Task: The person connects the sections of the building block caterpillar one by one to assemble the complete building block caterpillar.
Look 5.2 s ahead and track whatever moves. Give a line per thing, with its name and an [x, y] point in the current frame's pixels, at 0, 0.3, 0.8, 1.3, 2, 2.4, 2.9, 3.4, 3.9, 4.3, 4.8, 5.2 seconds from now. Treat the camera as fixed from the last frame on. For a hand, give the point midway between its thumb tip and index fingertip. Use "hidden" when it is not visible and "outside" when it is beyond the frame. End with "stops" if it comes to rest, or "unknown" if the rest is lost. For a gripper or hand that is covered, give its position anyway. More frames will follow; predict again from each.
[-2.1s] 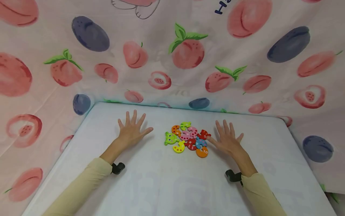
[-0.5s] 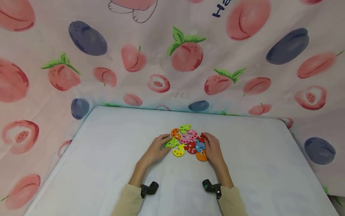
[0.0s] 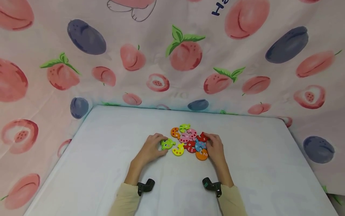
green caterpillar head block: [168, 144] [168, 144] [167, 144] [167, 144] [166, 144] [154, 138] [147, 136] [144, 136] stops
red caterpillar segment: [203, 137] [203, 137] [210, 134] [212, 136] [212, 137] [211, 135] [196, 135] [156, 138] [149, 137] stops
left hand: [169, 145] [169, 145] [169, 145] [169, 144] [168, 144] [157, 137] [148, 135] [145, 134] stops
right hand: [206, 137] [207, 137] [214, 134] [211, 134] [210, 135] [210, 133] [194, 134] [155, 137] [147, 136] stops

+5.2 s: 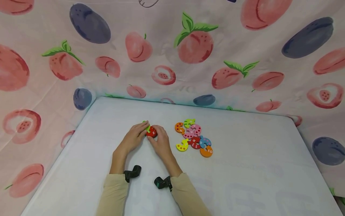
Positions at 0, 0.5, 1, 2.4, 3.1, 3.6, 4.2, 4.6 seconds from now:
left hand: [149, 127] [149, 127] [150, 127] [153, 130] [155, 132] stops
right hand: [151, 131] [151, 132] [151, 132] [161, 134] [164, 135] [168, 133] [181, 133] [182, 128]

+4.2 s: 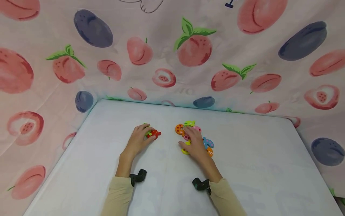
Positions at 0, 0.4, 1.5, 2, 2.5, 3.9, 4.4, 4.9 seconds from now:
orange caterpillar segment with dark dots: [180, 130] [180, 130] [178, 130] [176, 132] [175, 133] [166, 134] stops
right hand: [182, 134] [182, 130] [179, 130] [175, 130] [174, 130] [168, 129] [164, 130] [163, 134]

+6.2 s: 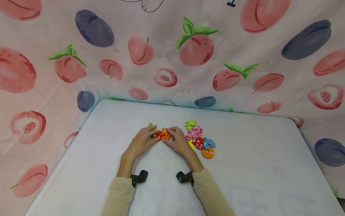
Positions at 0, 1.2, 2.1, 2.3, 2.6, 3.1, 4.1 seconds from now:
right hand: [165, 134] [178, 132] [190, 134] [189, 135] [189, 136] [188, 139] [188, 139]

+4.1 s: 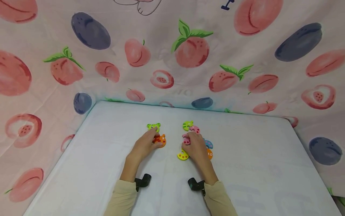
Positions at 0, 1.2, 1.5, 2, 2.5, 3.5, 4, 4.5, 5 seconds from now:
pink dotted caterpillar segment: [187, 140] [184, 139] [182, 139] [167, 137] stops
right hand: [185, 140] [183, 139] [180, 138] [165, 136] [164, 136] [181, 137] [181, 138] [182, 138] [184, 135]

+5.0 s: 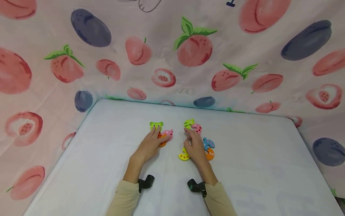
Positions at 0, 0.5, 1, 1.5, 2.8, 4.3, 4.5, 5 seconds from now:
green dotted caterpillar segment: [189, 124] [189, 124] [189, 124] [187, 126] [183, 126] [173, 131] stops
right hand: [185, 134] [187, 134] [184, 133] [185, 125] [182, 125] [172, 131] stops

